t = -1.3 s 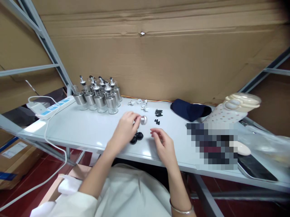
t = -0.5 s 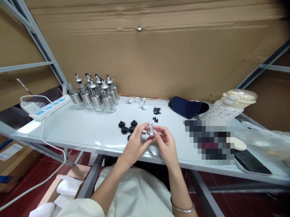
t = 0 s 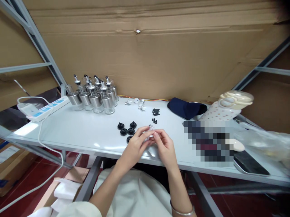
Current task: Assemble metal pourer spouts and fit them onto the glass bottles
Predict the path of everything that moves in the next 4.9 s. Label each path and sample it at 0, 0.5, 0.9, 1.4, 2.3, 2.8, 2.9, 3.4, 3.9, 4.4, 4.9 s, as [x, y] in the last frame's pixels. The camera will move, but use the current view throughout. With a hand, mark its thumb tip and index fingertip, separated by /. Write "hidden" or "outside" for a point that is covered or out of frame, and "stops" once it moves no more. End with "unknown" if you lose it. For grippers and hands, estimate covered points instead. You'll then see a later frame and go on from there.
small black spout tip: hidden hidden hidden hidden [140, 121] [146, 122] [147, 122] [155, 124] [157, 128] [156, 128] [153, 126]
left hand: [149, 140]/[156, 132] [147, 139]/[154, 135] [147, 138]/[149, 133] [150, 141]/[154, 133] [149, 141]/[152, 134] [148, 140]/[150, 133] [148, 140]/[150, 133] [148, 140]/[151, 133] [150, 142]/[151, 136] [150, 142]/[153, 137] [147, 140]/[147, 128]
right hand: [153, 132]/[150, 134] [148, 136]/[153, 136] [150, 133]/[148, 136] [151, 132]/[148, 136] [152, 132]/[147, 123] [137, 122]/[132, 121] [137, 122]/[132, 121] [154, 125]/[152, 125] [158, 130]/[160, 132] [157, 130]/[157, 129] [147, 136]/[154, 126]

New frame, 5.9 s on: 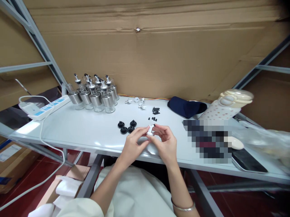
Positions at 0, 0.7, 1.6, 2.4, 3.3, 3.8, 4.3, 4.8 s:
metal pourer spout: [150, 131] [152, 128] [162, 129] [154, 131] [152, 135] [151, 134] stops
black round stopper: [133, 124] [134, 124] [146, 128] [147, 132] [147, 135] [147, 135] [148, 133] [149, 136]
left hand: [149, 139]/[152, 128] [131, 124]/[135, 121] [144, 127]/[146, 123] [146, 136]/[147, 130] [147, 138]/[146, 133] [148, 138]/[147, 133] [145, 133]/[148, 129] [147, 134]/[150, 131]
right hand: [147, 135]/[155, 127] [153, 132]/[152, 128] [158, 129]/[162, 124] [151, 134]/[154, 129] [148, 140]/[152, 135] [147, 141]/[151, 134] [150, 133]/[148, 132] [151, 137]/[150, 134]

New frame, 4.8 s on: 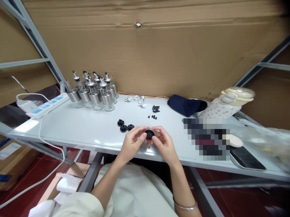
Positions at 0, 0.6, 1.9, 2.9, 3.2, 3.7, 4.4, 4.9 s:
left hand: [147, 132]/[150, 129] [148, 137]/[151, 129] [147, 140]/[150, 133] [146, 140]/[151, 135] [146, 141]/[151, 136] [146, 135]/[147, 128] [147, 138]/[152, 128] [150, 138]/[152, 129]
right hand: [151, 135]/[150, 132] [150, 137]/[150, 132] [149, 140]/[151, 138] [149, 140]/[153, 139] [148, 141]/[152, 140] [147, 137]/[149, 130] [149, 138]/[156, 136] [150, 139]/[151, 135]

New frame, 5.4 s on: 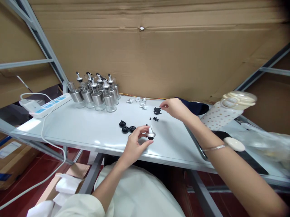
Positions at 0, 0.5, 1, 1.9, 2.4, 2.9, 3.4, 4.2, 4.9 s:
black round stopper: [150, 138] [150, 137] [145, 134] [149, 139] stops
small black spout tip: [147, 125] [150, 125] [150, 125] [153, 129] [153, 129] [153, 129] [148, 124] [149, 128] [147, 127]
black spout lever lid: hidden [157, 111] [154, 125] [158, 126] [155, 127] [155, 128] [150, 125] [151, 128] [149, 127]
left hand: [151, 140]/[151, 128] [150, 139]/[153, 132] [146, 137]/[152, 130] [151, 142]/[149, 122] [152, 142]/[154, 126] [152, 142]/[154, 126] [150, 137]/[148, 124] [153, 141]/[149, 128] [153, 142]/[146, 129]
right hand: [165, 108]/[160, 110] [161, 112]/[159, 113] [156, 126]/[153, 126] [160, 128]/[158, 127] [158, 128]/[154, 128] [158, 129]/[154, 128] [148, 136]/[151, 125] [149, 136]/[152, 132] [154, 133]/[149, 132]

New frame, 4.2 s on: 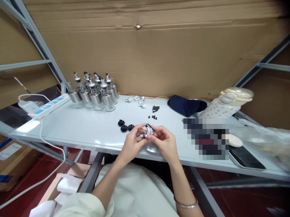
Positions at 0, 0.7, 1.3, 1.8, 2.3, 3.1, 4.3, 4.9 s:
metal pourer spout: [148, 131] [147, 133] [147, 125] [147, 128] [148, 126] [150, 125] [162, 125] [173, 126]
black round stopper: [147, 136] [147, 137] [147, 131] [147, 133] [149, 131] [151, 132] [163, 132] [171, 130]
small black spout tip: [147, 126] [144, 125] [142, 119] [143, 122] [143, 120] [146, 120] hidden hidden
black spout lever lid: [149, 126] [147, 125] [146, 119] [146, 123] [146, 120] [148, 120] [162, 118] [181, 122]
glass bottle with steel sleeve: [86, 98] [86, 98] [86, 98] [86, 98] [86, 98] [86, 98] [81, 91] [157, 134]
left hand: [151, 139]/[147, 126] [151, 140]/[144, 127] [144, 130]/[145, 124] [144, 131]/[146, 129] [145, 132]/[148, 126] [146, 136]/[153, 126] [76, 79]/[65, 72] [158, 129]/[154, 116]
right hand: [147, 134]/[150, 130] [151, 130]/[147, 130] [149, 133]/[152, 126] [149, 134]/[148, 130] [152, 131]/[149, 126] [148, 135]/[152, 128] [168, 126]/[162, 127] [178, 128]/[172, 124]

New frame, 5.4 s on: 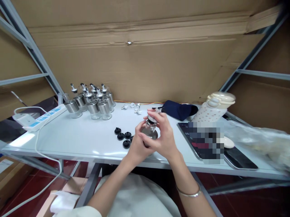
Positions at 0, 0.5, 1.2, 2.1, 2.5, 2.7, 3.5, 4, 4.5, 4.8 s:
metal pourer spout: [153, 116] [153, 118] [152, 122] [151, 122] [151, 121] [152, 121] [156, 122] [70, 89] [76, 94] [78, 93]
black spout lever lid: [157, 108] [157, 112] [156, 114] [156, 116] [156, 116] [156, 116] [161, 116] [63, 80] [73, 89] [75, 89]
glass bottle with steel sleeve: [149, 134] [148, 137] [148, 137] [149, 135] [149, 135] [150, 136] [153, 137] [84, 109] stops
left hand: [158, 145]/[144, 121] [158, 147]/[148, 126] [154, 141]/[146, 127] [156, 144]/[146, 134] [158, 144]/[147, 133] [159, 147]/[149, 134] [162, 142]/[151, 129] [89, 105]/[79, 96] [85, 103]/[79, 97] [85, 104]/[74, 95]
right hand: [141, 131]/[147, 112] [146, 125]/[142, 119] [140, 136]/[142, 120] [143, 132]/[143, 121] [144, 130]/[142, 121] [148, 129]/[143, 121] [167, 135]/[167, 128] [165, 135]/[171, 129] [161, 135]/[164, 129] [149, 136]/[148, 134]

